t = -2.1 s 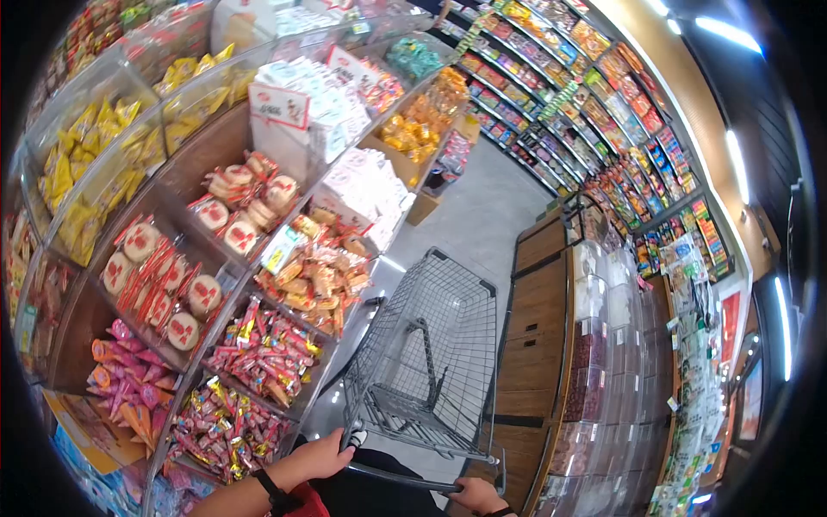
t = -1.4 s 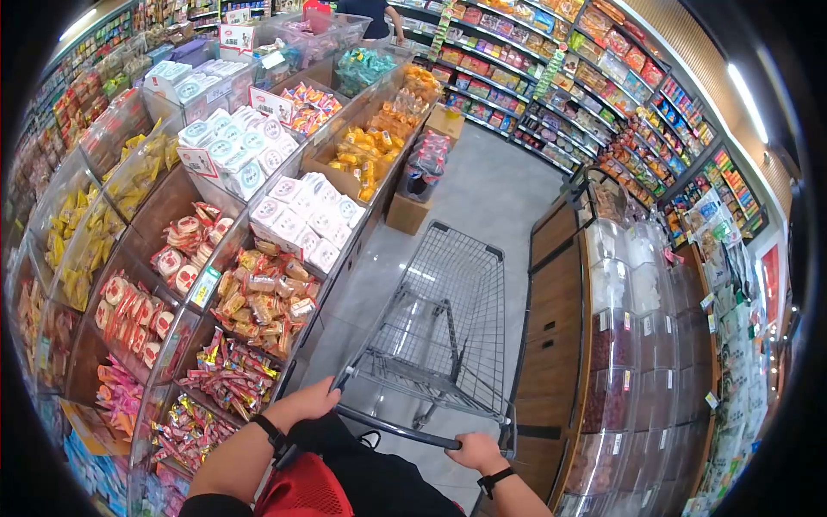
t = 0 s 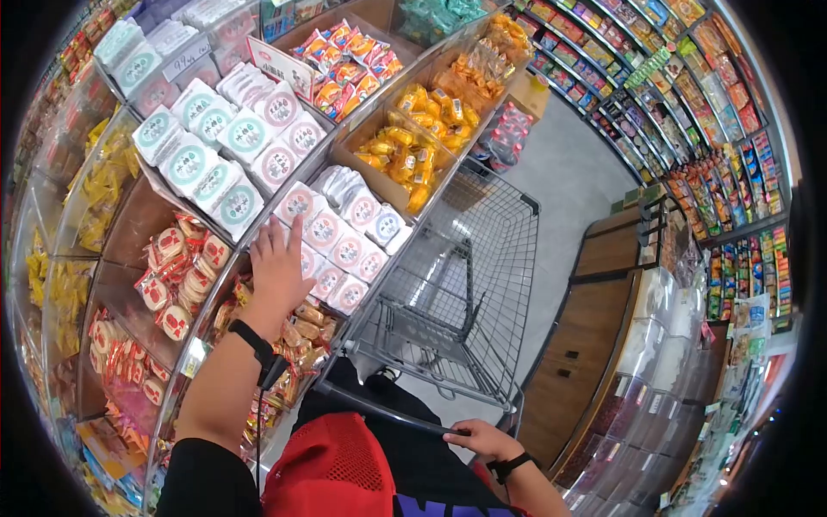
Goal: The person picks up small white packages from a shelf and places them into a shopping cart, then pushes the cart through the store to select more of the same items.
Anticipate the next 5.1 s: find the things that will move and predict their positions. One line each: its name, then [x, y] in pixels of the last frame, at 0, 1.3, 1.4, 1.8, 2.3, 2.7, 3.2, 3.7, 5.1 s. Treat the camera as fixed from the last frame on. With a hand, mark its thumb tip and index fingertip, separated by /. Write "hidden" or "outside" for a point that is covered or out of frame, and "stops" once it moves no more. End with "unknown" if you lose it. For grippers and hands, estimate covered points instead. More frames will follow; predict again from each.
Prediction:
metal shopping cart: [446, 297] [461, 276] stops
small white snack packet: hidden [331, 254] [328, 254] [420, 300] [465, 286] stops
small white snack packet: hidden [292, 268] [292, 270] [336, 292] [436, 337] [439, 300] stops
small white snack packet: hidden hidden hidden hidden hidden hidden [320, 277] [412, 334] [439, 282]
left hand: [309, 281]/[296, 216] [291, 265]/[275, 229] [290, 264]/[276, 231] [347, 285]/[350, 250] [435, 342]/[461, 333] [337, 276]/[338, 238] [336, 281]/[327, 254] [431, 324]/[430, 308] [389, 279]/[385, 248]
right hand: [444, 437]/[451, 442] [317, 239]/[333, 211] [320, 239]/[335, 215] [435, 280]/[431, 284] [455, 315]/[437, 320] [455, 334]/[461, 333] [438, 349]/[439, 352] [438, 336]/[432, 329] [461, 322]/[463, 320]

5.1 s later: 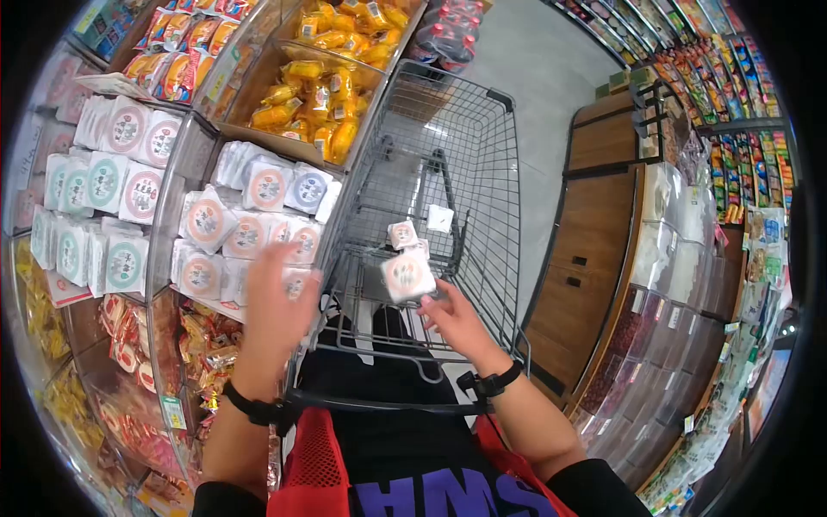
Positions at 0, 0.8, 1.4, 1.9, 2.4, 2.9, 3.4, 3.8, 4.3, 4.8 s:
small white snack packet: [407, 275] [375, 210] stops
small white snack packet: hidden [398, 280] [364, 232] stops
small white snack packet: hidden hidden [231, 274] [316, 286] [389, 226] [389, 226] [389, 226] hidden hidden hidden
small white snack packet: hidden hidden hidden hidden [299, 282] [398, 198] stops
small white snack packet: hidden hidden hidden hidden [300, 241] [302, 239] [353, 253] [394, 228] stops
small white snack packet: hidden hidden hidden hidden hidden hidden [244, 233] [254, 233] [383, 267] [426, 187]
left hand: [309, 279]/[291, 241] [294, 294]/[264, 240] [255, 288]/[245, 263] [310, 308]/[299, 280] [290, 290]/[282, 271] [305, 261]/[286, 226] [326, 261]/[302, 237] [254, 238]/[228, 205] [251, 258]/[227, 225] [261, 253]/[243, 241]
right hand: [424, 298]/[432, 285] [412, 303]/[420, 279] [364, 313]/[365, 315] [365, 309]/[371, 293] [389, 310]/[398, 279] [402, 304]/[408, 287] [407, 302]/[410, 293] [394, 321]/[396, 318] stops

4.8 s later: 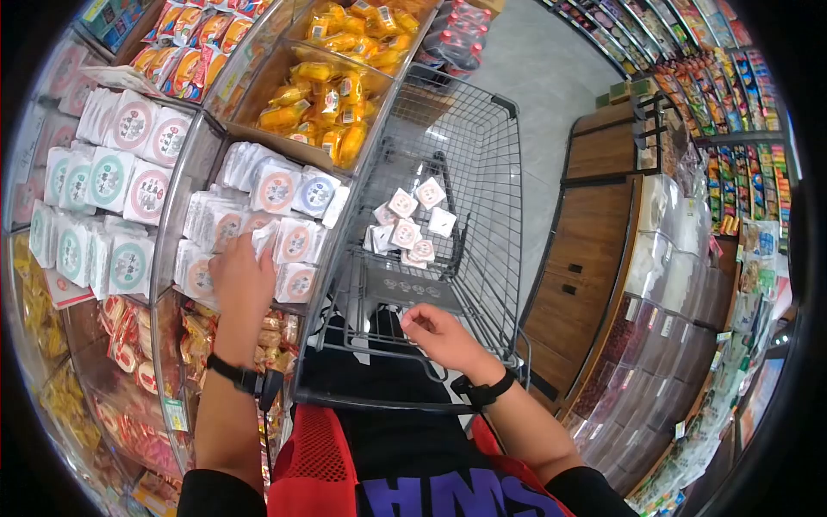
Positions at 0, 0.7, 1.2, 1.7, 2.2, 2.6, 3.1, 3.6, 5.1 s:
small white snack packet: [265, 239] [420, 222] [420, 222] [420, 222] [420, 222] [420, 222] [420, 222] [420, 222] hidden
small white snack packet: hidden [311, 235] [358, 246] [450, 247] [447, 254] stops
small white snack packet: hidden hidden [242, 271] [317, 289] [428, 264] [428, 264] hidden hidden hidden
small white snack packet: hidden hidden hidden hidden [299, 282] [301, 276] [348, 259] [372, 214] [372, 214]
left hand: [269, 256]/[249, 244] [267, 292]/[257, 250] [248, 291]/[237, 261] [306, 309]/[298, 282] [295, 289]/[286, 271] [298, 287]/[285, 264] [330, 279]/[317, 252] [230, 290]/[207, 241] [225, 256]/[194, 227]
right hand: [402, 324]/[403, 325] [305, 270]/[278, 239] [333, 257]/[334, 245] [425, 281]/[436, 251] [409, 307]/[410, 285] [408, 299]/[410, 279] [416, 298]/[419, 279] [394, 308]/[396, 306] [421, 328]/[423, 324]

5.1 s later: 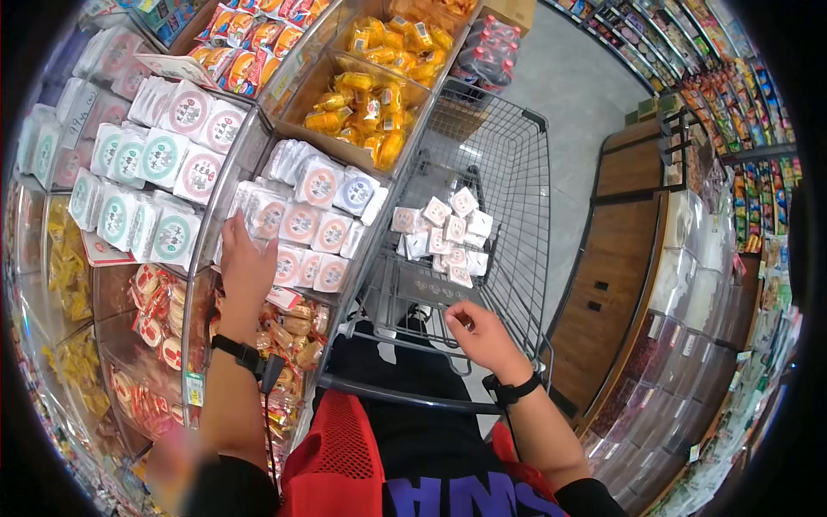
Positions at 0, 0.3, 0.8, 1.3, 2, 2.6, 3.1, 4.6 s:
handful of white snack packets: [256, 211] [257, 207] [264, 200] [374, 259] [457, 236] stops
stack of white snack packets: hidden hidden hidden hidden [283, 261] [281, 258] [260, 252] [280, 251]
left hand: [267, 241]/[239, 211] [268, 230]/[240, 207] [263, 231]/[240, 197] [409, 276]/[393, 254] [299, 278]/[264, 238] [296, 274]/[268, 237] [274, 269]/[257, 230] [304, 271]/[279, 234]
right hand: [448, 321]/[450, 318] [467, 333]/[468, 328] [489, 358]/[490, 352] [518, 376]/[516, 370] [514, 377]/[511, 374] [513, 391]/[510, 387] [515, 391]/[515, 388] [511, 396]/[510, 392]

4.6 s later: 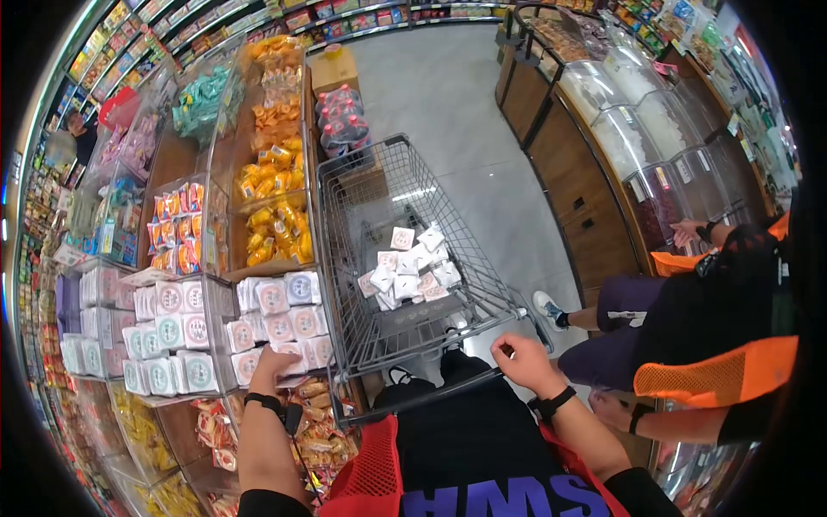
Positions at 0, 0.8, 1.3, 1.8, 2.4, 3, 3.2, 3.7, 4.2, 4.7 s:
stack of white snack packets: [284, 358] [271, 358] [391, 301] [397, 291] [397, 291] [397, 291] [397, 291] [397, 291] [397, 291] hidden
stack of white snack packets: hidden hidden hidden [311, 353] [312, 352] [311, 352] [312, 349] [309, 348] [356, 341] [380, 318]
left hand: [300, 358]/[275, 346] [283, 358]/[272, 337] [325, 329]/[315, 312] [298, 362]/[269, 352] [308, 354]/[286, 357] [315, 355]/[299, 352] [325, 354]/[303, 346] [313, 351]/[296, 334] [360, 339]/[348, 317] [370, 331]/[364, 315]

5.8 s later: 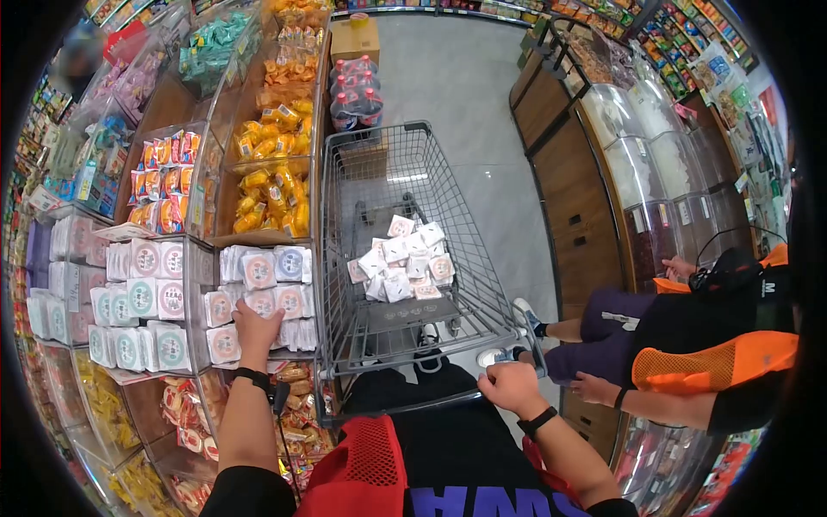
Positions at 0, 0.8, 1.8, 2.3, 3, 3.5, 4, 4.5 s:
metal shopping cart: [403, 258] [395, 256] [418, 249] [406, 250] [378, 256] [381, 262] [384, 285] [405, 285]
stack of white snack packets: [260, 304] [270, 302] [301, 295] [436, 248] hidden hidden hidden hidden
left hand: [281, 314]/[241, 301] [283, 313]/[266, 298] [298, 302]/[277, 278] [371, 429]/[389, 381] unknown
right hand: [481, 379]/[493, 384] [478, 375]/[492, 383] [480, 371]/[493, 378] [478, 371]/[491, 376] [479, 371]/[489, 367] [489, 367]/[494, 360] [479, 369]/[487, 366] [478, 372]/[484, 368]

